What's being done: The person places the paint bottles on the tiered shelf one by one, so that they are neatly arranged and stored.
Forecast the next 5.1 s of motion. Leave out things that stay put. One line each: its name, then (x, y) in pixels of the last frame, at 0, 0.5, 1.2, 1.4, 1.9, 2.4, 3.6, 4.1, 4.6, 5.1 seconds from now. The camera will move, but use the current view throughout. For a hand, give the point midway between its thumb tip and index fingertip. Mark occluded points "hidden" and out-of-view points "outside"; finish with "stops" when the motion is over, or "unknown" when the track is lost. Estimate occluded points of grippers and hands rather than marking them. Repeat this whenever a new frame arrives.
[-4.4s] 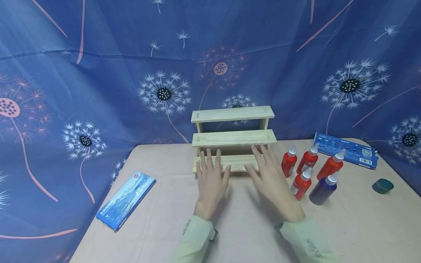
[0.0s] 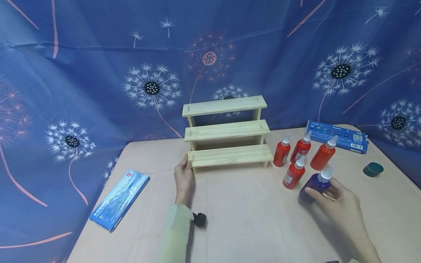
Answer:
dark blue paint bottle: (314, 187) (292, 188) (276, 175) (273, 170) (266, 154) (262, 137) (250, 117) stops
right hand: (319, 181) (296, 183) (278, 169) (275, 165) (268, 149) (265, 132) (252, 111) (249, 111) (254, 108) (269, 107)

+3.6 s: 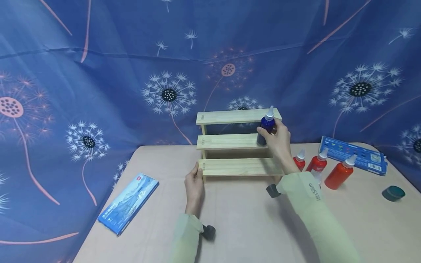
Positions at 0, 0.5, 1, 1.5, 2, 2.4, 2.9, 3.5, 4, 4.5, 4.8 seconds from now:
red paint bottle: (314, 180) (314, 180) (314, 180) (314, 180) (314, 180) (314, 180) (314, 180) (309, 192) (308, 191) (298, 182) (283, 175)
right hand: (268, 122) (265, 122) (270, 119) (288, 120) (312, 132) (323, 150) (324, 171) (315, 187) (310, 188) (301, 177) (288, 170)

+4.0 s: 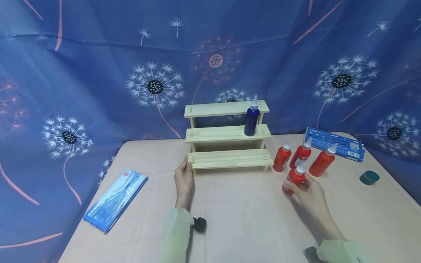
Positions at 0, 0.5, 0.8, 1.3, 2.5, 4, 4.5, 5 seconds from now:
red paint bottle: (294, 179) (285, 171) (271, 165) (254, 154) (230, 129) (223, 122) stops
right hand: (295, 177) (288, 167) (275, 160) (256, 150) (230, 125) (222, 118) (233, 102) (252, 107)

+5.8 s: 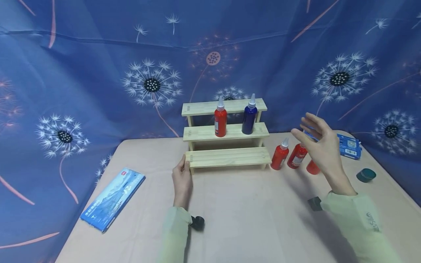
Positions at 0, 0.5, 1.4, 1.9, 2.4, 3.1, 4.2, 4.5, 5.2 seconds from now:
orange-red paint bottle: (314, 166) (314, 166) (320, 159) (320, 159) (320, 160) (316, 164) (280, 160) (273, 158) (259, 146)
right hand: (306, 121) (343, 127) (335, 152) (328, 153) (327, 157) (322, 159) (284, 159) (276, 154) (261, 144)

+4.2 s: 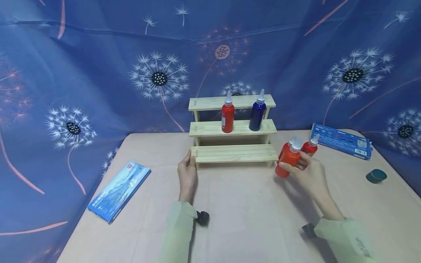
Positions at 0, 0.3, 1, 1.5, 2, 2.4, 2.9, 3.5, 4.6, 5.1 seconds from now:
orange-red paint bottle: (288, 159) (281, 156) (266, 143) stops
red paint bottle: (309, 149) (309, 149) (309, 149) (309, 149) (309, 149) (309, 149) (309, 149) (309, 149) (312, 158) (306, 161)
right hand: (292, 157) (284, 152) (268, 141) (265, 141) (269, 139) (283, 130) (318, 123) (327, 139) (317, 151) (309, 157)

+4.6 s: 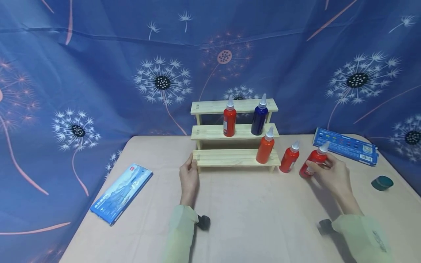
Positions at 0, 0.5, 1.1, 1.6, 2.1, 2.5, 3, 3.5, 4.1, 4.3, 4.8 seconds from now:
red paint bottle: (314, 163) (307, 166) (277, 170) (260, 169) (249, 156) (243, 149) stops
right hand: (320, 156) (312, 161) (280, 166) (261, 166) (251, 155) (245, 147) (244, 144) (247, 138) (266, 126) (280, 125) (314, 133)

